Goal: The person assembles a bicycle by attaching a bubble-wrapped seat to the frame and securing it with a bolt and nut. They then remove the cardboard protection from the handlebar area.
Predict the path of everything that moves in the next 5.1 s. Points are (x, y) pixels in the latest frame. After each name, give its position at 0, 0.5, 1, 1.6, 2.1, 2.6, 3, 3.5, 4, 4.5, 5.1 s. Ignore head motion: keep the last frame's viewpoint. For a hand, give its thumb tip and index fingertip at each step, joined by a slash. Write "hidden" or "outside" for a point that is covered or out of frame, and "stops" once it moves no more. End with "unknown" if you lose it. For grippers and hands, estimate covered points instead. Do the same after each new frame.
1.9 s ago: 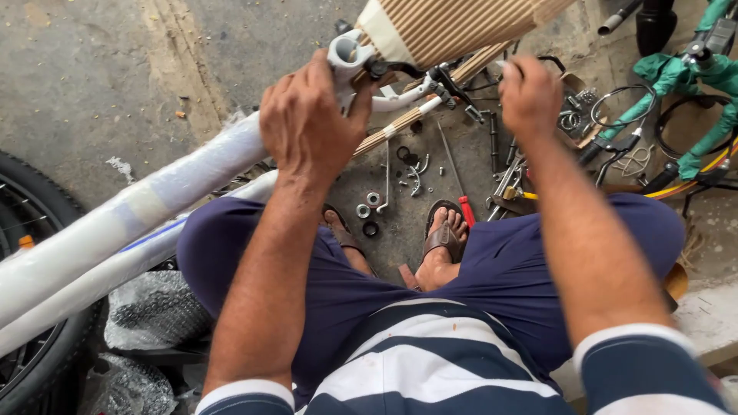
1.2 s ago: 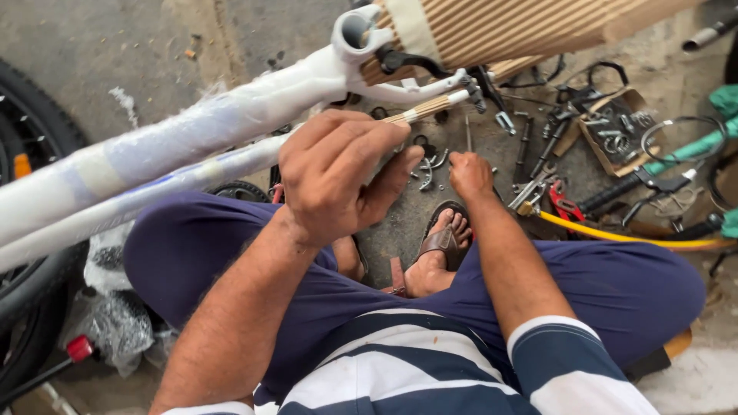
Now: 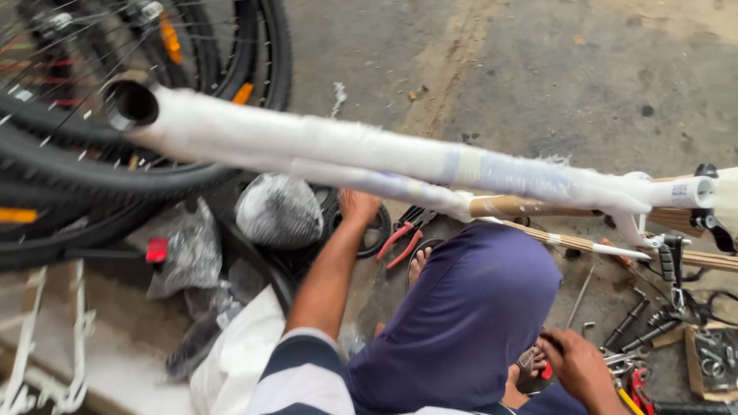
white bicycle frame with cardboard-wrapped rack: (623, 194) (623, 194) (623, 194) (623, 194) (599, 180) (618, 167) (622, 152) (619, 153) (616, 154) stops
black brake arm: hidden (338, 141) (329, 251) (560, 372) hidden hidden hidden hidden hidden hidden hidden
left hand: (381, 183)/(367, 171) (345, 149)/(336, 138) (304, 258)/(316, 245) (626, 363)/(629, 323) (600, 211)/(576, 175) (598, 180)/(579, 150) (600, 169)/(585, 137) (596, 170)/(584, 135) (594, 170)/(584, 134) (593, 174)/(583, 137) (591, 176)/(584, 140)
right hand: (541, 341)/(543, 329) (531, 362)/(536, 350) (564, 331)/(565, 318) (560, 395)/(571, 364) (737, 215)/(732, 190) outside outside outside (715, 133)/(710, 120) (725, 129)/(707, 120) outside

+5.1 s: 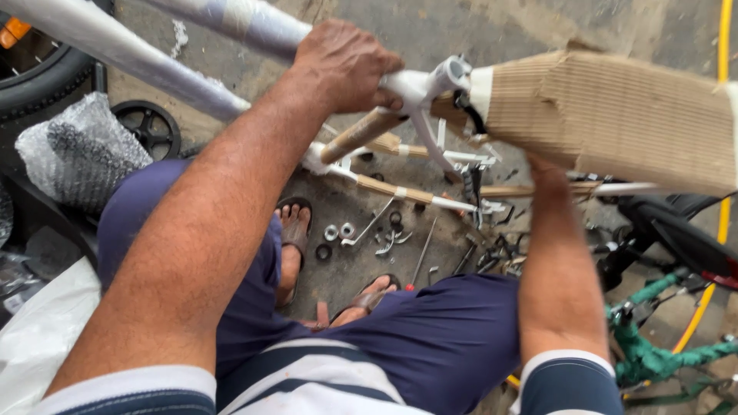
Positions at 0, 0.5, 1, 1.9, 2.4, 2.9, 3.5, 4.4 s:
white bicycle frame with cardboard-wrapped rack: (408, 89) (394, 131) (397, 111) (416, 115) (416, 115) (416, 115) (416, 115) (411, 78)
small metal bolt: (389, 261) (389, 261) (393, 255) (378, 294) (366, 280) (367, 275) (375, 275) hidden
left hand: (394, 107)/(390, 74) (394, 132)/(368, 123) (421, 126)/(413, 89) (354, 277)/(364, 271) (356, 257)/(360, 247) (362, 250)/(366, 245) (365, 260)/(376, 257) (425, 90)/(447, 42)
right hand: (514, 101)/(516, 101) (416, 272)/(418, 261) (391, 262)/(392, 261) (360, 274)/(373, 270) (372, 260)/(374, 245) (370, 255)/(372, 244) (370, 252)/(375, 240) (495, 123)/(497, 116)

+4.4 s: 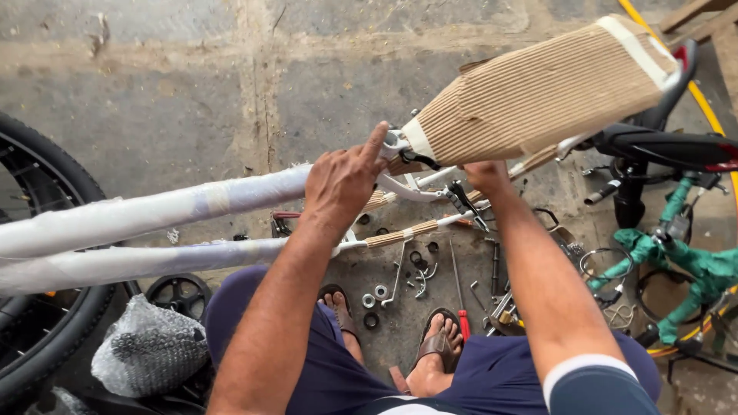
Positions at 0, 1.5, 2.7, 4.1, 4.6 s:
black brake arm: (415, 113) (403, 110) hidden (401, 104) (405, 100)
left hand: (384, 165)/(381, 124) (379, 161)/(376, 119) (380, 163)/(370, 140) (379, 158)/(378, 117) (379, 155)/(374, 115)
right hand: (455, 149)/(453, 141) (435, 118)/(430, 116) unknown

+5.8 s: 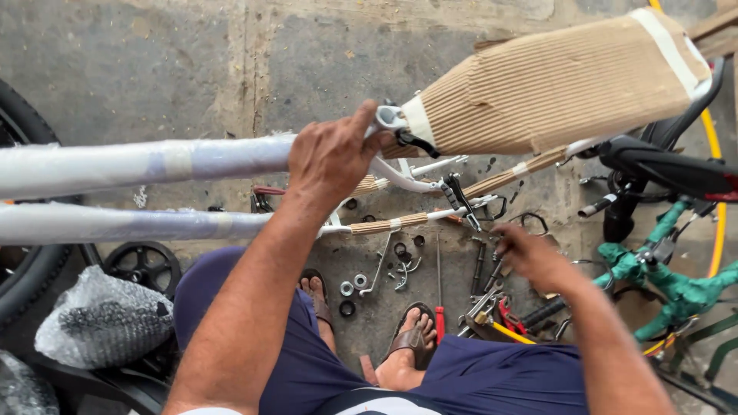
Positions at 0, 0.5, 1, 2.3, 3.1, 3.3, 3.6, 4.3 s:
white bicycle frame with cardboard-wrapped rack: (363, 141) (370, 134) (375, 136) (376, 138) stops
right hand: (500, 255)/(493, 235) (447, 122)/(451, 84) (450, 120)/(442, 88) (468, 117)/(467, 113) (455, 96)/(460, 79) (458, 115)/(462, 103) (460, 107)/(474, 83) (488, 85)/(475, 70)

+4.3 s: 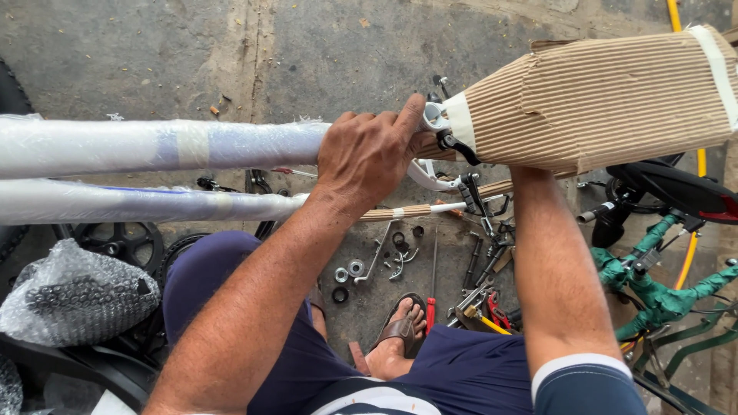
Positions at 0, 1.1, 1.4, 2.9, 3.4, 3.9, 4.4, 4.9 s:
white bicycle frame with cardboard-wrapped rack: (405, 135) (405, 136) (407, 144) (392, 175) (380, 170) (383, 173) (388, 174) (393, 175)
left hand: (422, 139)/(416, 98) (423, 137)/(417, 98) (425, 149)/(420, 107) (421, 192)/(419, 138) (443, 127)/(417, 112) (437, 122)/(423, 139) (441, 123)/(426, 135) (437, 192)/(420, 166)
right hand: (521, 82)/(507, 63) (488, 94)/(489, 74) (490, 100)/(491, 81) (403, 271)/(395, 263) (384, 281)/(390, 266) (435, 200)/(466, 185) (435, 188)/(458, 188) (388, 297)/(397, 282)

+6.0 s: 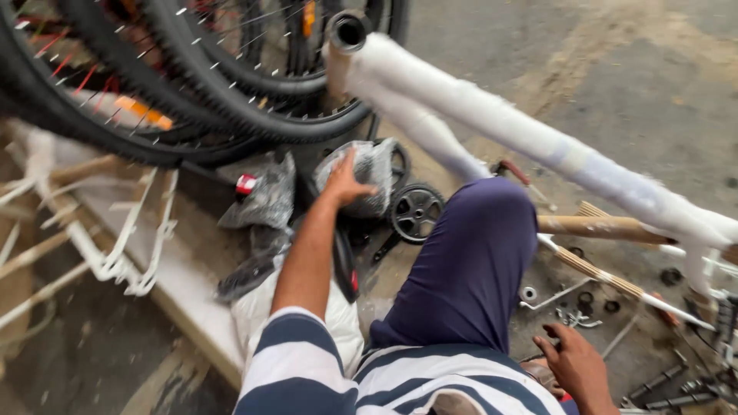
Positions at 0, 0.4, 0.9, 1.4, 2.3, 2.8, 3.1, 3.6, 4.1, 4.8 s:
white bicycle frame with cardboard-wrapped rack: (695, 228) (695, 228) (695, 228) (695, 228) (672, 215) (663, 219) (673, 218) (670, 211) (667, 209) (658, 210)
bubble-wrapped bicycle seat: (357, 179) (349, 210) (558, 225) outside outside outside stops
left hand: (377, 187)/(349, 143) (353, 201)/(336, 184) (562, 293)/(523, 231) outside outside (726, 231)/(734, 227) (735, 232)/outside (737, 235)/outside (726, 234)/outside (717, 232)/(736, 230)
right hand: (538, 340)/(549, 329) (561, 343)/(572, 326) (719, 394)/outside outside outside outside (736, 248)/outside (729, 238)/outside (715, 249)/(709, 267) outside

